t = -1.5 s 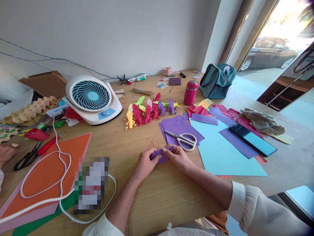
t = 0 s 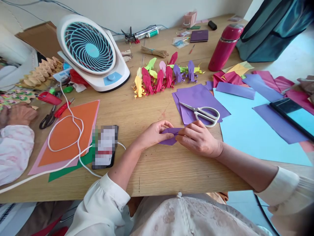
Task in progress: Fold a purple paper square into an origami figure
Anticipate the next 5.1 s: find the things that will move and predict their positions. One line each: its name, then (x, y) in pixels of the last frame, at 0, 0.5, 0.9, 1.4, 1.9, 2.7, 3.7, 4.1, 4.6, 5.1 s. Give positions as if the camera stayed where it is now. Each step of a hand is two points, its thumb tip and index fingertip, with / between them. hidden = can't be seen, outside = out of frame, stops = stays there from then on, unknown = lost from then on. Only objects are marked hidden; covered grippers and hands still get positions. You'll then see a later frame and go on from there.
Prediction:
left hand: (178, 136)/(173, 131) (174, 137)/(175, 138) (175, 145)/(176, 142) (174, 143)/(176, 141) (174, 144)/(174, 145) (173, 142)/(174, 144) (174, 141)/(175, 143) (173, 140)/(175, 143) stops
right hand: (180, 138)/(175, 141) (179, 136)/(178, 139) (182, 137)/(180, 138) (181, 137)/(179, 139) (180, 139)/(179, 141) (180, 139)/(180, 142) (180, 138)/(180, 141) (181, 138)/(181, 141) (182, 136)/(183, 141) (184, 135)/(185, 140)

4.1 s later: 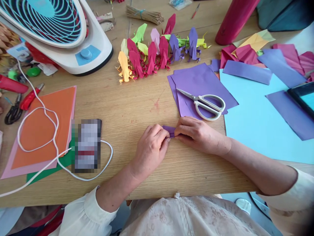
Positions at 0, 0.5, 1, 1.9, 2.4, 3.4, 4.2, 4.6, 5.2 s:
folded purple origami paper: (168, 131) (169, 131) (170, 131) (171, 130) (171, 131) (172, 131) (174, 132) stops
left hand: (168, 137)/(169, 140) (170, 137)/(170, 140) (170, 138)/(172, 139) (171, 136)/(171, 139) (170, 136)/(171, 140) (171, 136)/(171, 140) (172, 135)/(170, 139) stops
right hand: (177, 135)/(178, 138) (178, 133)/(180, 138) (181, 132)/(182, 137) (184, 131)/(184, 135) (182, 130)/(184, 135) (185, 130)/(186, 135) (183, 131)/(184, 135) (189, 129)/(189, 132) (186, 131)/(189, 132)

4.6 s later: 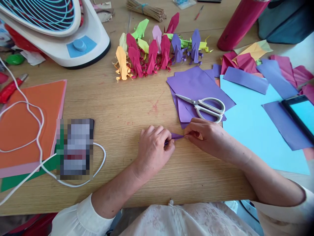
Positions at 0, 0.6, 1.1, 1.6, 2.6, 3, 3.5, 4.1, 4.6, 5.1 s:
folded purple origami paper: (173, 136) (172, 136) (173, 136) (173, 136) (172, 137) (171, 137) (170, 137) (164, 138) stops
left hand: (169, 140)/(168, 144) (171, 139)/(168, 143) (171, 139)/(168, 143) (171, 140)/(168, 143) (172, 140)/(168, 143) (169, 139)/(169, 143) (164, 141)/(168, 143) (160, 145)/(164, 142) (159, 143)/(162, 141) (160, 143)/(161, 145)
right hand: (188, 134)/(187, 138) (184, 136)/(187, 138) (187, 133)/(187, 136) (186, 136)/(189, 138) (181, 136)/(189, 137) (180, 136)/(182, 137) (178, 139)/(176, 141) (177, 139)/(176, 142) (174, 139)/(178, 142) (174, 139)/(176, 140)

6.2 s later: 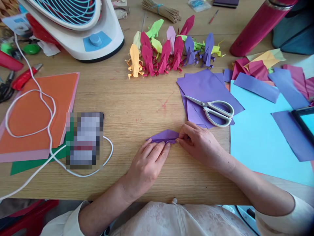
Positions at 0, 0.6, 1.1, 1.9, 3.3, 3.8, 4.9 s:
left hand: (163, 156)/(171, 145) (164, 155)/(170, 144) (168, 156)/(173, 146) (170, 156)/(176, 144) (174, 156)/(180, 142) (175, 157)/(180, 140) (180, 160)/(180, 139)
right hand: (181, 138)/(184, 141) (181, 138)/(184, 141) (182, 138)/(184, 141) (184, 138)/(181, 137) (193, 134)/(189, 135) (188, 133)/(185, 134) (191, 134)/(185, 137)

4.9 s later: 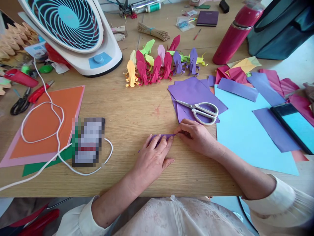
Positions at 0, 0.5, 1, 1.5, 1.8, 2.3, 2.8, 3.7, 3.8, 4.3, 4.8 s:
folded purple origami paper: (162, 136) (163, 138) (169, 145) (160, 145) (160, 144) (158, 145) stops
left hand: (172, 158)/(172, 139) (174, 157)/(173, 138) (161, 149)/(169, 146) (159, 151)/(159, 154) (159, 151)/(158, 153) (153, 153)/(155, 154) (152, 168)/(158, 157) (156, 164)/(161, 153) (156, 166)/(161, 153) (156, 169)/(158, 155) (162, 165)/(164, 155)
right hand: (181, 133)/(176, 136) (180, 133)/(176, 136) (176, 138)/(172, 141) (170, 147)/(165, 150) (173, 151)/(163, 151) (172, 152)/(166, 152) (172, 151)/(166, 152) (172, 152)/(166, 153) (172, 152)/(166, 153) (172, 153)/(165, 153) (172, 152)/(160, 153)

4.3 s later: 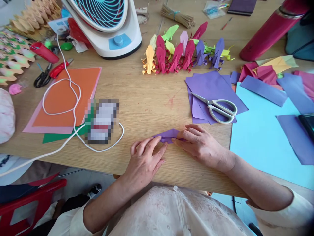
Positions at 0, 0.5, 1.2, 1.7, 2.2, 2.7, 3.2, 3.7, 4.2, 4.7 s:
folded purple origami paper: (167, 136) (167, 134) (168, 135) (169, 136) (167, 136) (170, 135) (174, 133) (186, 127) (183, 138) (183, 138)
left hand: (164, 157)/(167, 144) (169, 154)/(172, 145) (164, 156)/(169, 144) (161, 156)/(165, 145) (161, 157)/(164, 143) (170, 139)/(169, 129) (172, 137)/(174, 131) (194, 140)/(188, 130) (187, 134)/(182, 131) (187, 130)/(181, 133)
right hand: (183, 144)/(174, 143) (182, 143)/(170, 142) (182, 143)/(170, 142) (182, 144)/(171, 142) (182, 145)/(171, 142) (185, 142)/(174, 141) (188, 133)/(186, 121) (196, 131)/(193, 133) (188, 137)/(189, 139) (185, 138)/(187, 140)

